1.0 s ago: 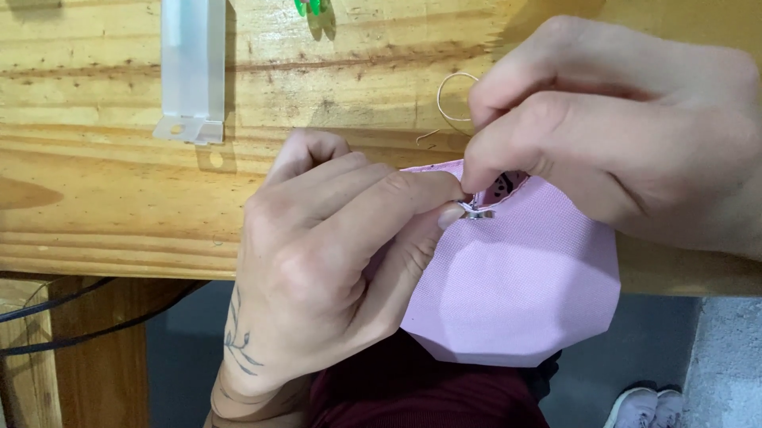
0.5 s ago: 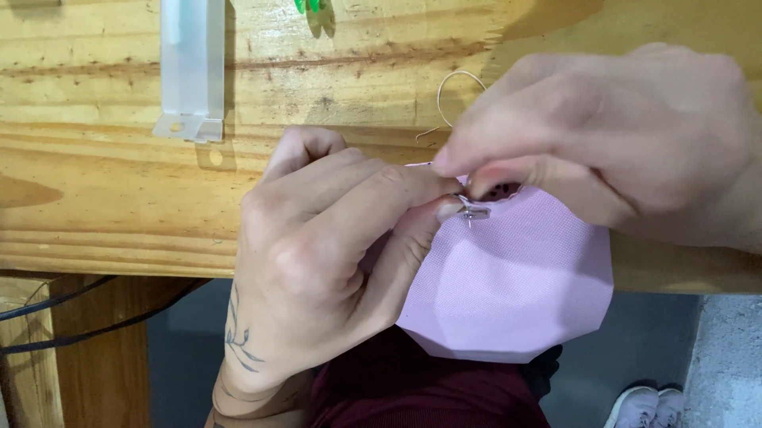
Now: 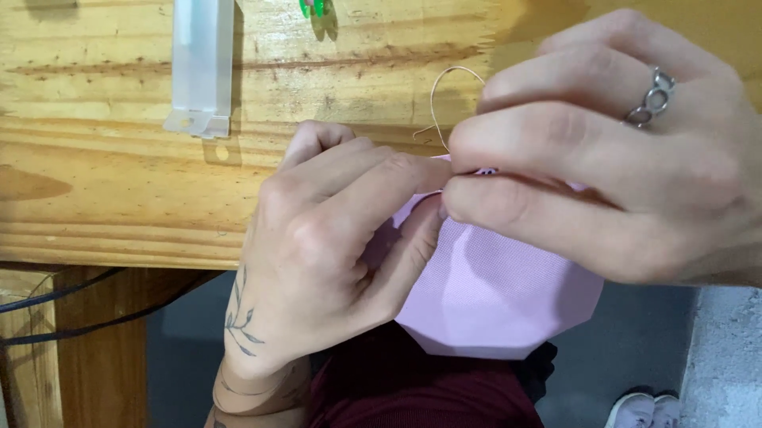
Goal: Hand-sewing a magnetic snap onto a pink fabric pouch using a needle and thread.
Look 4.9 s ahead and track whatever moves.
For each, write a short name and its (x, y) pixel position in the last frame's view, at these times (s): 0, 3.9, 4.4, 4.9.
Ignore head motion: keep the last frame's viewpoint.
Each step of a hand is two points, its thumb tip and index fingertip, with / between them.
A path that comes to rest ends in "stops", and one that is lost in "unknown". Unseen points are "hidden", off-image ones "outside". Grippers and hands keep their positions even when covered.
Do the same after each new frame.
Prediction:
pink fabric pouch: (494, 259) (487, 231) (521, 253) (539, 252)
sewing needle with pink thread: (445, 149) (440, 169) hidden hidden
left hand: (445, 192)/(449, 180) (428, 185)/(437, 178) (469, 209)/(466, 206) (467, 205)/(477, 210)

